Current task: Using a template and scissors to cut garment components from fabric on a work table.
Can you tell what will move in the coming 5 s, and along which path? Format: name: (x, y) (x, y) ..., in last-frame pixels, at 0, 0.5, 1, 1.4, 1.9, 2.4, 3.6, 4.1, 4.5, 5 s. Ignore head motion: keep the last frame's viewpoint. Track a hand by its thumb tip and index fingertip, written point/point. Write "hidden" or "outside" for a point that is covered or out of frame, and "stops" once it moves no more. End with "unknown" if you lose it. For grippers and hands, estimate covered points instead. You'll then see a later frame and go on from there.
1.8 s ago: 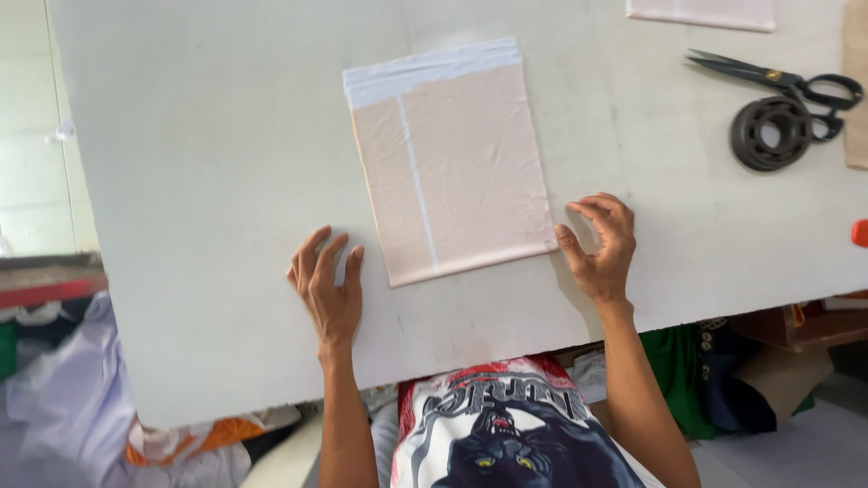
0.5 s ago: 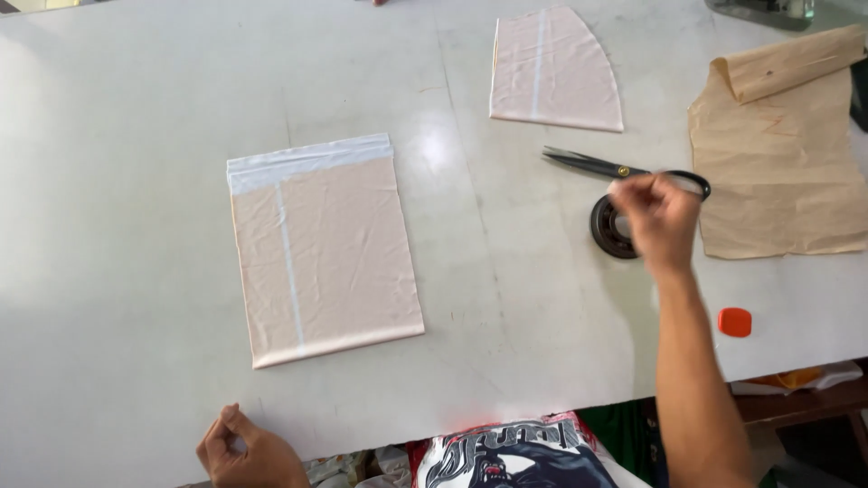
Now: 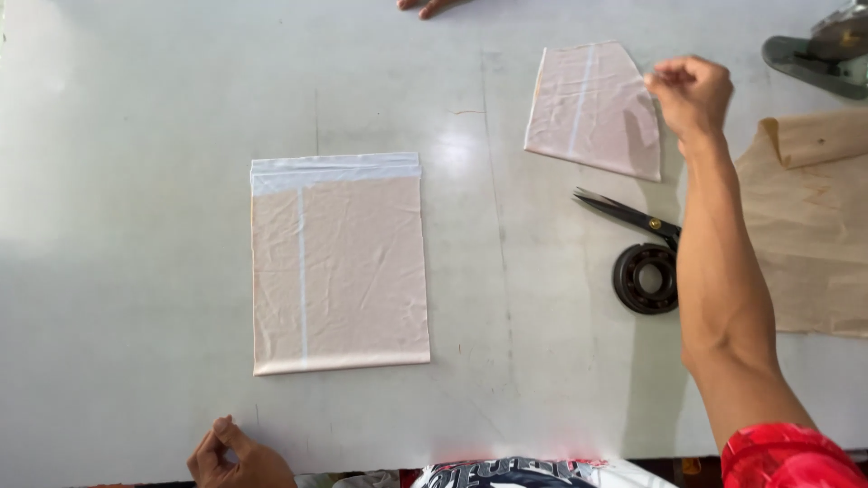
curved pale pink fabric sleeve template: (591, 111) (591, 111) (591, 111) (597, 105) (590, 97) (502, 292) (523, 384) (521, 400) (443, 427) (265, 450)
left hand: (216, 423)/(230, 422) (405, 212)/(405, 207) (539, 149)/(543, 124) (538, 147)/(544, 148) (527, 130)/(528, 127) (451, 334)/(457, 338) (483, 322)/(477, 322) (488, 356)/(483, 352) (398, 430)/(390, 431) (210, 468)/(195, 468)
right hand: (647, 85)/(656, 72) (663, 171)/(669, 154) (641, 172)/(651, 151) (642, 174)/(649, 165) (639, 162)/(645, 159) (571, 364)/(575, 368) (539, 320)/(548, 309) (548, 344)/(556, 338) (490, 405)/(493, 398) (322, 421)/(326, 414)

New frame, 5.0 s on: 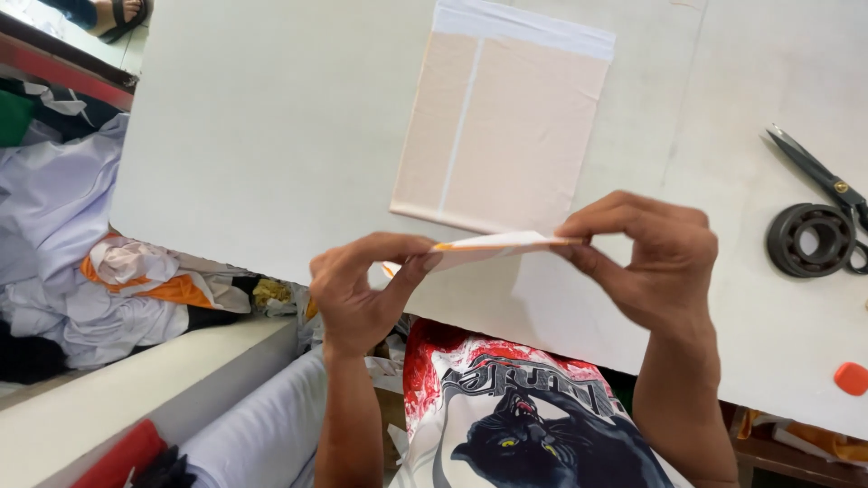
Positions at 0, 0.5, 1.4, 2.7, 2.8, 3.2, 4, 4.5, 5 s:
curved pale pink fabric sleeve template: (491, 249) (473, 159) (465, 142) (467, 148) (466, 149) (469, 150) (462, 150) (464, 151) (470, 158)
left hand: (435, 249)/(426, 244) (432, 99)/(430, 90) (397, 209)/(397, 189) (398, 204)/(399, 199) (394, 199)/(393, 192) (399, 203)/(398, 204) (392, 202)/(391, 205) (393, 207)/(391, 208) (421, 100)/(420, 97)
right hand: (556, 239)/(564, 232) (499, 95)/(502, 97) (530, 245)/(535, 228) (530, 241)/(529, 232) (537, 239)/(536, 231) (523, 237)/(523, 233) (519, 236)/(516, 237) (516, 241)/(515, 238) (516, 101)/(518, 101)

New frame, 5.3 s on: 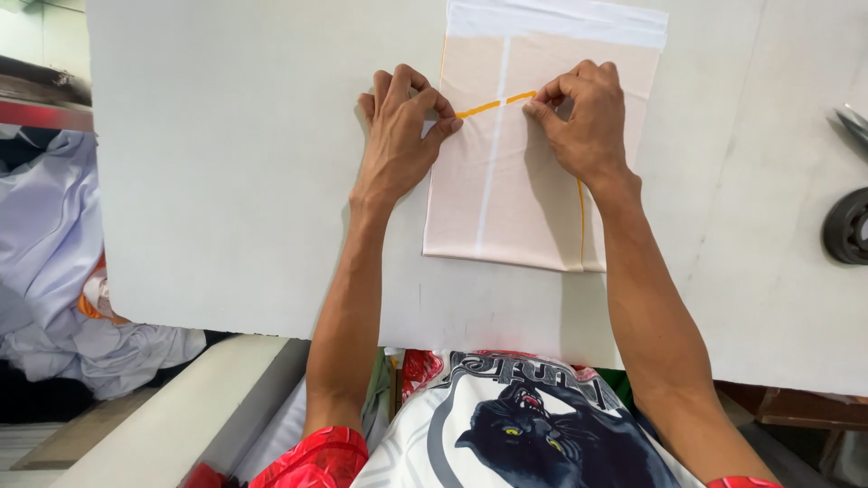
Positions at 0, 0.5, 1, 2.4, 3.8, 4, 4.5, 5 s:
left hand: (455, 120)/(447, 125) (456, 115)/(450, 118) (460, 116)/(449, 116) (444, 123)/(434, 119) (435, 258)/(436, 257) (432, 254)/(432, 244) (438, 126)/(433, 127) (434, 117)/(428, 118)
right hand: (528, 103)/(539, 103) (530, 100)/(540, 102) (528, 98)/(541, 96) (522, 100)/(526, 74) (572, 265)/(570, 258) (574, 250)/(582, 242) (527, 95)/(542, 100) (524, 95)/(542, 99)

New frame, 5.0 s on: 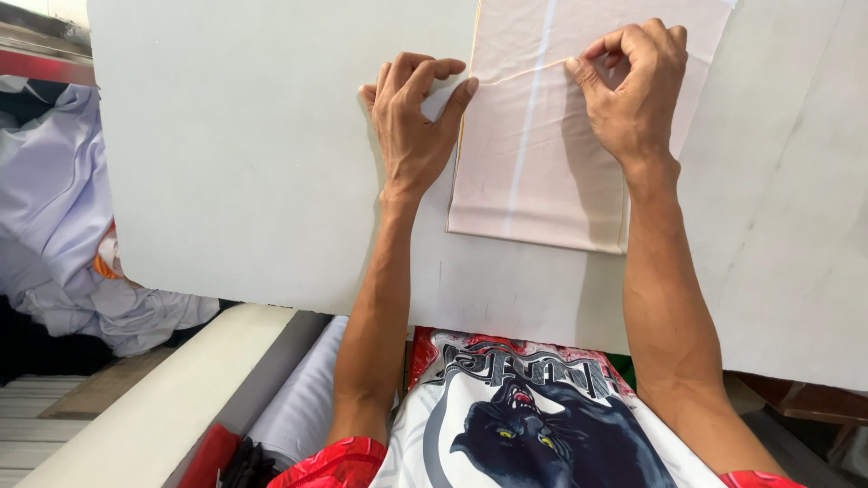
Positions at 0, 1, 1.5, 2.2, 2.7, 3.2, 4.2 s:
curved pale pink fabric sleeve template: (541, 159) (546, 169) (546, 169) (546, 169) (527, 165) (521, 172) (530, 173)
left hand: (471, 79)/(464, 81) (465, 162)/(465, 163) (478, 141)/(485, 122) (449, 213)/(439, 196) (458, 236)/(435, 236) (455, 233)/(437, 237) (449, 237)/(438, 228)
right hand: (572, 56)/(592, 62) (628, 227)/(634, 224) (601, 254)/(614, 243) (635, 212)/(639, 209) (469, 88)/(478, 80) (469, 98)/(471, 96) (549, 128)/(568, 124)

